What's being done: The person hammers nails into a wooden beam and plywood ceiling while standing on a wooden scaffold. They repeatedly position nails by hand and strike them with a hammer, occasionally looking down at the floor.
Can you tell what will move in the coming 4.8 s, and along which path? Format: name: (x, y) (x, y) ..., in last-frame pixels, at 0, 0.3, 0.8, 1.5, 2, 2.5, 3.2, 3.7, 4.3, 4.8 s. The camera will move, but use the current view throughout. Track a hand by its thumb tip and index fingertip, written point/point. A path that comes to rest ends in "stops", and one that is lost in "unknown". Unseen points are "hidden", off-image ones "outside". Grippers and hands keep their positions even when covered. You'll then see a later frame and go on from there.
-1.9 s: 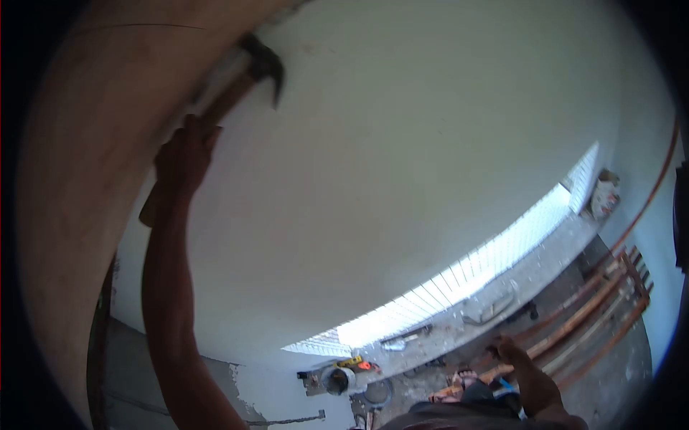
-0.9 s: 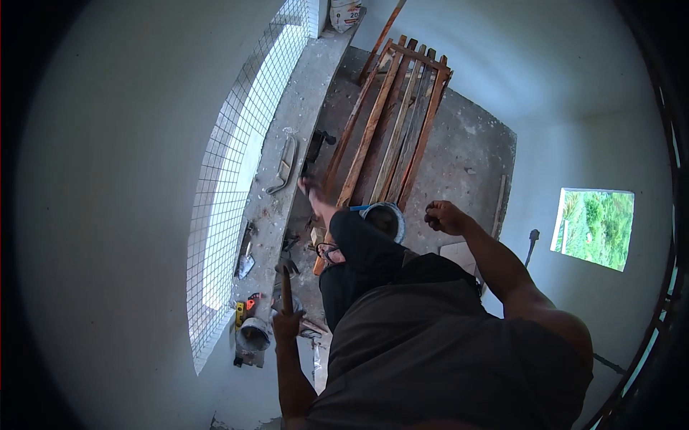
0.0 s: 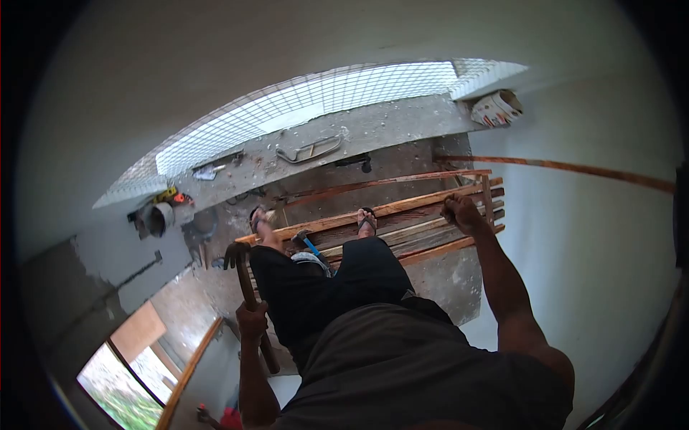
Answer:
claw hammer with wooden handle: (249, 295) (275, 299) (275, 279) (357, 188) (341, 214) (346, 223) (351, 233) hidden hidden hidden
left hand: (265, 302)/(262, 307) (292, 307)/(288, 311) (288, 285)/(289, 287) (365, 182)/(367, 186) (348, 207)/(350, 208) (360, 234)/(365, 231) (359, 226)/(364, 227) (298, 187)/(300, 187) (287, 117)/(285, 119) (286, 162)/(281, 159)
right hand: (446, 200)/(444, 205) (402, 180)/(401, 186) (316, 168)/(319, 171) (339, 145)/(344, 145) (354, 147)/(355, 147) (373, 187)/(375, 184) (360, 184)/(360, 182) (348, 142)/(339, 142) (301, 104)/(297, 111) (289, 40)/(278, 42)

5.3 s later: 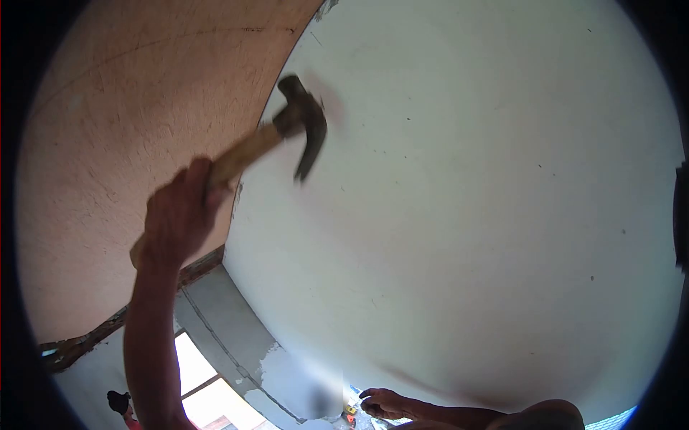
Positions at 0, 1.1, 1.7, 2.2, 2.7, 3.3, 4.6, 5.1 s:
claw hammer with wooden handle: (245, 150) (241, 96) (292, 134) outside outside hidden (118, 406) (105, 396)
left hand: (228, 187)/(202, 179) (225, 119)/(195, 118) (194, 164)/(171, 161) outside unknown
right hand: (363, 400)/(360, 401) (361, 409)/(361, 412) (355, 425)/(355, 427) (312, 428)/(319, 426) (242, 415)/(244, 415) (129, 343)/(131, 344) (131, 320)/(134, 320) (126, 328)/(127, 327)

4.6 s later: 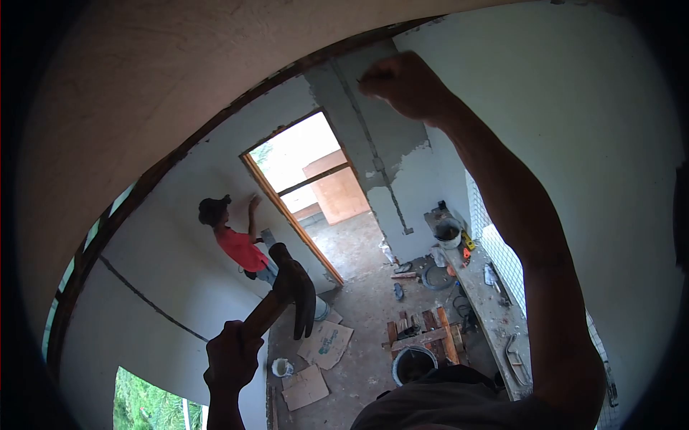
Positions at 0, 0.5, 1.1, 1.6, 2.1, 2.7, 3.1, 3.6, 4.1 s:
claw hammer with wooden handle: (267, 310) (243, 313) (202, 212) (194, 163) (182, 126) (179, 124) (193, 145) (206, 140) (223, 195)
small metal nail: (361, 81) (330, 99) (248, 38) (253, 30) (249, 23) (246, 25) stops
left hand: (260, 338)/(242, 329) (243, 343)/(215, 333) (189, 247)/(158, 241) (177, 195)/(147, 183) (164, 166)/(131, 153) (153, 170)/(122, 156) (166, 190)/(133, 177) (173, 181)/(140, 169) (186, 219)/(148, 179)
right hand: (362, 89)/(364, 87) (331, 109)/(331, 107) (240, 54)/(246, 56) (259, 39)/(264, 36) (251, 31)/(260, 32) (250, 27)/(256, 32) (251, 36)/(257, 39) (317, 6)/(314, 2) (301, 0)/outside

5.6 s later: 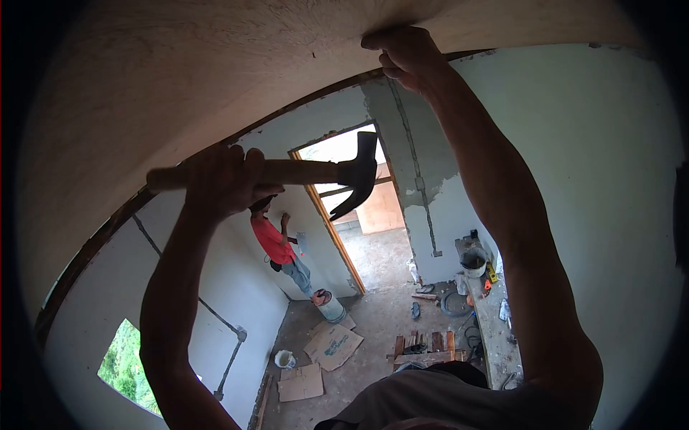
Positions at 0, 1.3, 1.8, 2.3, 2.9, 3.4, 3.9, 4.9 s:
claw hammer with wooden handle: (293, 172) (279, 133) (268, 129) (330, 427) outside outside outside outside
left hand: (270, 173)/(244, 151) (270, 159)/(238, 147) (257, 163)/(232, 159) outside outside outside outside outside
right hand: (366, 42)/(371, 42) (366, 45)/(372, 43) (375, 60)/(383, 59) (460, 311)/(460, 310) (379, 387)/(379, 387) outside outside outside

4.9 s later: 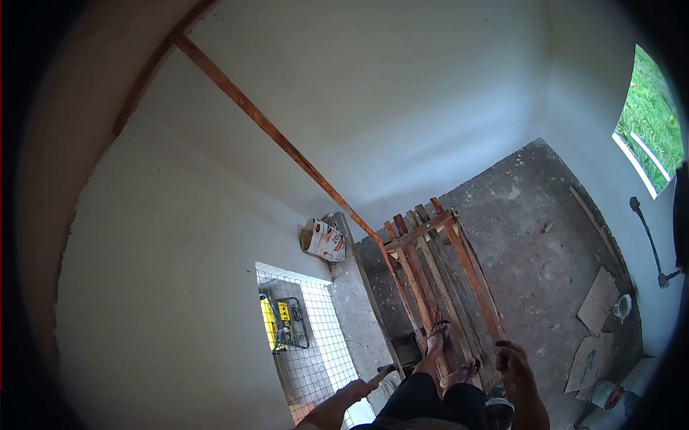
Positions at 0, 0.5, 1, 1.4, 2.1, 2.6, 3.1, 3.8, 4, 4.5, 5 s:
claw hammer with wooden handle: (375, 381) (378, 380) (360, 390) (367, 403) (382, 382) hidden hidden (453, 297) (550, 135) hidden hidden
left hand: (379, 385)/(365, 394) (379, 386)/(369, 392) (364, 394)/(357, 404) (369, 407)/(359, 411) (380, 389)/(373, 387) (399, 376)/(390, 373) (426, 381)/(416, 374) (440, 321)/(426, 308) (515, 165)/(501, 136) unknown
right hand: (505, 347)/(500, 348) (486, 352)/(487, 354) (484, 331)/(485, 333) (485, 346)/(485, 352) (527, 374)/(532, 380) (550, 376)/(548, 377) (562, 384)/(565, 379) unknown

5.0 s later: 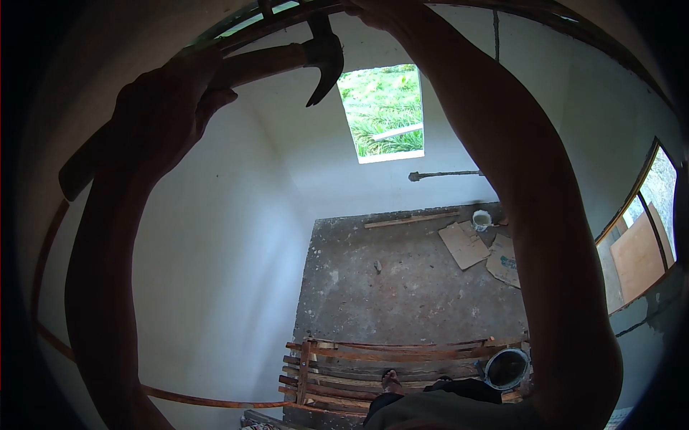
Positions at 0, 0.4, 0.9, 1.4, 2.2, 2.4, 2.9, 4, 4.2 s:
claw hammer with wooden handle: (250, 68) (266, 161) (304, 298) hidden hidden hidden (419, 383) (428, 362) (429, 332)
left hand: (219, 93)/(216, 49) (246, 187)/(229, 161) (299, 314)/(285, 313) (372, 338)/(362, 341) (448, 351)/(431, 351) (460, 359)/(443, 358) (420, 389)/(400, 386) (433, 365)/(411, 368) (431, 347)/(409, 348)
right hand: outside (342, 17)/(345, 18) (357, 29)/(357, 28) (399, 89)/(403, 89) (600, 238)/(599, 241) (592, 306)/(589, 312) (556, 393)/(555, 396) (577, 289)/(575, 294) (590, 208)/(588, 212)

